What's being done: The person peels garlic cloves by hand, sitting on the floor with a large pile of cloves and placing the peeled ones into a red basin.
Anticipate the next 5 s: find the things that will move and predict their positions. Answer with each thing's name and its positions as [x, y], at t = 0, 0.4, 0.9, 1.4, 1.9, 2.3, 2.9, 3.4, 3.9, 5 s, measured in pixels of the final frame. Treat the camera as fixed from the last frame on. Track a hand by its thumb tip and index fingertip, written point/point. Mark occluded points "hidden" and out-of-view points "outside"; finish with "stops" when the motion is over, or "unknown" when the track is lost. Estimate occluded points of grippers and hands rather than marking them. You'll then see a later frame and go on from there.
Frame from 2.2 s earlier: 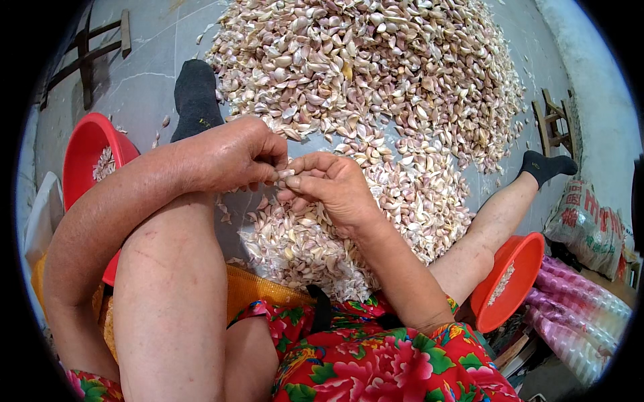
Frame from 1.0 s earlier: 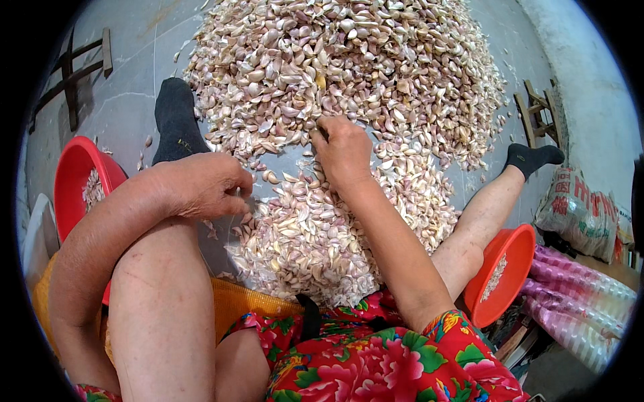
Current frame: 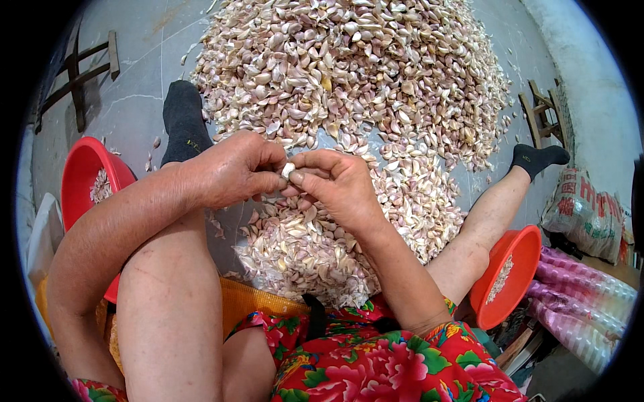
left hand: [282, 187]/[276, 184] [278, 186]/[272, 181] [276, 178]/[269, 173] [266, 177]/[265, 170] [280, 177]/[275, 178] [278, 182]/[275, 180] [280, 176]/[285, 167] [277, 176]/[280, 170] [275, 169]/[274, 168] [278, 171]/[273, 174]
right hand: [295, 175]/[289, 169] [289, 174]/[285, 166] [287, 168]/[285, 165] [282, 172]/[283, 177] [298, 166]/[291, 172] [296, 177]/[290, 170] [297, 179]/[291, 170] [291, 175]/[291, 167] stops

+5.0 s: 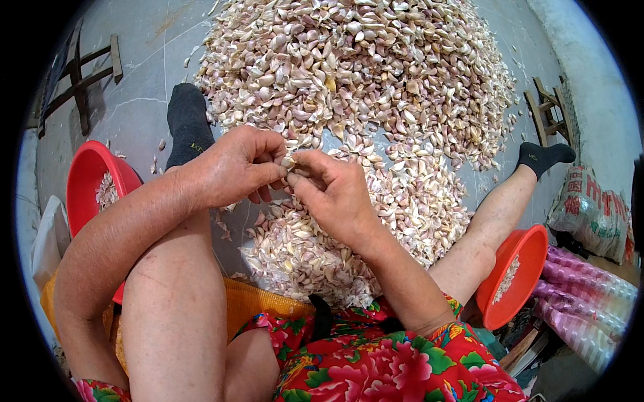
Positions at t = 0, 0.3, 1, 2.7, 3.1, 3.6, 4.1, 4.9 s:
whitish garlic clove: [288, 162] [289, 164] [288, 174] [282, 178] [289, 172] [290, 172] hidden hidden
left hand: [283, 173]/[278, 176] [285, 172]/[278, 181] [284, 181]/[277, 187] [279, 189]/[271, 175] [279, 178]/[282, 165] [280, 180]/[283, 170] [200, 141]/[203, 138] [119, 161]/[120, 155]
right hand: [295, 179]/[293, 165] [300, 178]/[293, 169] [299, 182]/[291, 178] [287, 179]/[284, 172] [304, 171]/[298, 166] [296, 179]/[297, 165] [302, 189]/[302, 182] [333, 140]/[331, 132]

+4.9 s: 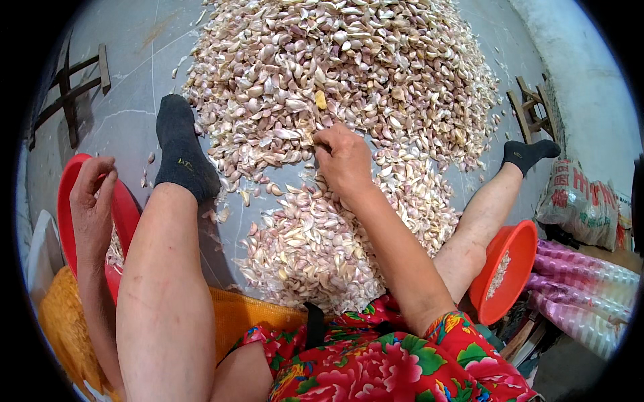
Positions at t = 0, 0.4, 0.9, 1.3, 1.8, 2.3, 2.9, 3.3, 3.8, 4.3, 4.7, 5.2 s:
papery white garlic clove: hidden hidden hidden hidden hidden [334, 178] [285, 193] [282, 198] [274, 202] [280, 204] [284, 208] [270, 235]
left hand: [110, 175]/[110, 168] [206, 189]/[208, 184] [213, 188]/[212, 187] [217, 190]/[213, 187] [217, 188]/[213, 187] [225, 192]/[222, 191] [279, 201]/[292, 196] [276, 207]/[283, 199] [266, 214]/[281, 203] [282, 221]/[286, 208] [283, 221]/[293, 209] [262, 254]/[286, 248]
right hand: [321, 149]/[318, 141] [318, 154]/[318, 128] [315, 247]/[311, 211] [338, 268]/[341, 252] [335, 169]/[337, 164] [337, 185]/[340, 178] [299, 203]/[293, 187] [291, 205]/[289, 194] [278, 209]/[287, 191] [287, 204]/[285, 193] [290, 209]/[287, 195] [314, 237]/[310, 231]

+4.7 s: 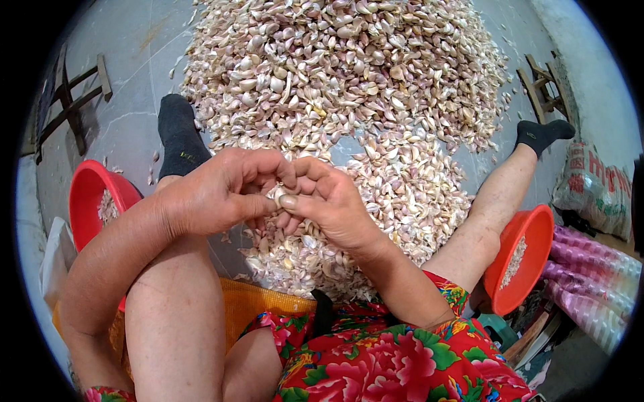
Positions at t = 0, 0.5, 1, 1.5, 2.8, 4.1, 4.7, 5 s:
papery white garlic clove: [279, 197] [268, 224] hidden hidden hidden hidden hidden hidden
left hand: [277, 210]/[288, 197] [260, 244]/[285, 237] [262, 243]/[264, 232] [237, 213]/[242, 199] [235, 201]/[240, 189] [235, 198]/[238, 188] [237, 197]/[241, 188] [240, 195]/[242, 188]
right hand: [285, 198]/[283, 183] [315, 225]/[312, 218] [341, 144]/[338, 138] [352, 169]/[354, 163] [317, 211]/[312, 204] [314, 223]/[313, 211] [299, 168]/[294, 161] [303, 166]/[298, 161]

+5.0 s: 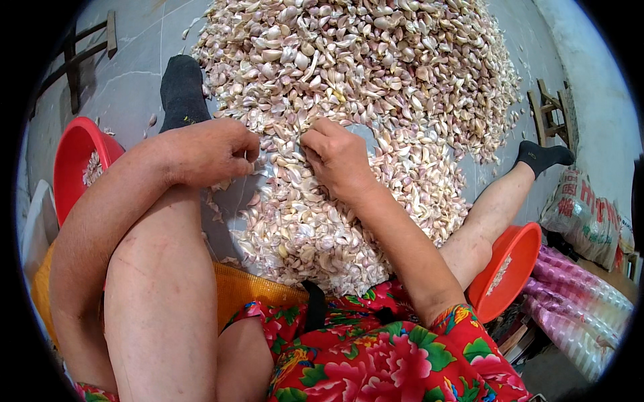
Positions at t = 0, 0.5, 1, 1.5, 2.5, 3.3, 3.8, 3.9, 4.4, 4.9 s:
thin garlic clove: hidden hidden [289, 175] [281, 188] [281, 162] [289, 165] [282, 166] hidden hidden hidden
left hand: [243, 172]/[245, 165] [246, 173]/[243, 167] [282, 187]/[282, 180] [285, 187]/[278, 186] [280, 163]/[281, 155] [285, 172]/[282, 166] [281, 185]/[281, 181] [267, 189]/[267, 183] [267, 163]/[255, 165] [267, 147]/[270, 149]
right hand: [312, 150]/[308, 144] [300, 181]/[306, 178] [288, 182]/[294, 176] [286, 188]/[293, 178] [282, 175]/[283, 162] [292, 177]/[293, 169] [307, 175]/[308, 164] [309, 176]/[311, 164] [316, 138]/[321, 129] [313, 145]/[315, 136]

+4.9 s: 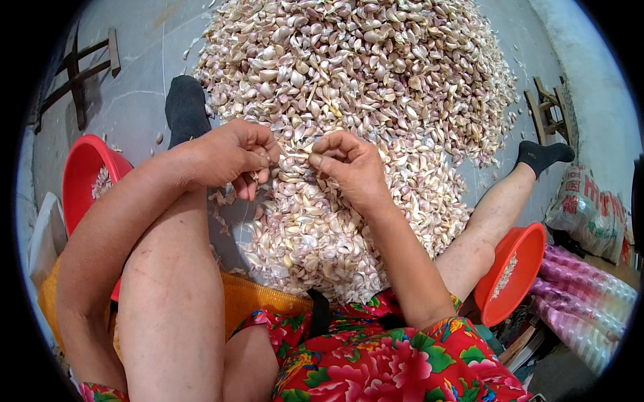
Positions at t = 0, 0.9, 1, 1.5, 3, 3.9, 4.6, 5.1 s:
left hand: [271, 162]/[273, 165] [264, 126]/[252, 139] [266, 128]/[254, 140] [273, 138]/[264, 148] [271, 102]/[269, 112] [98, 252]/[98, 247] [186, 288]/[168, 286] [185, 287]/[167, 284]
right hand: [314, 159]/[316, 151] [302, 149]/[302, 139] [299, 150]/[298, 139] [308, 144]/[303, 146] [260, 146]/[260, 145] [106, 253]/[115, 242] [95, 271]/[108, 270] [99, 295]/[111, 288]

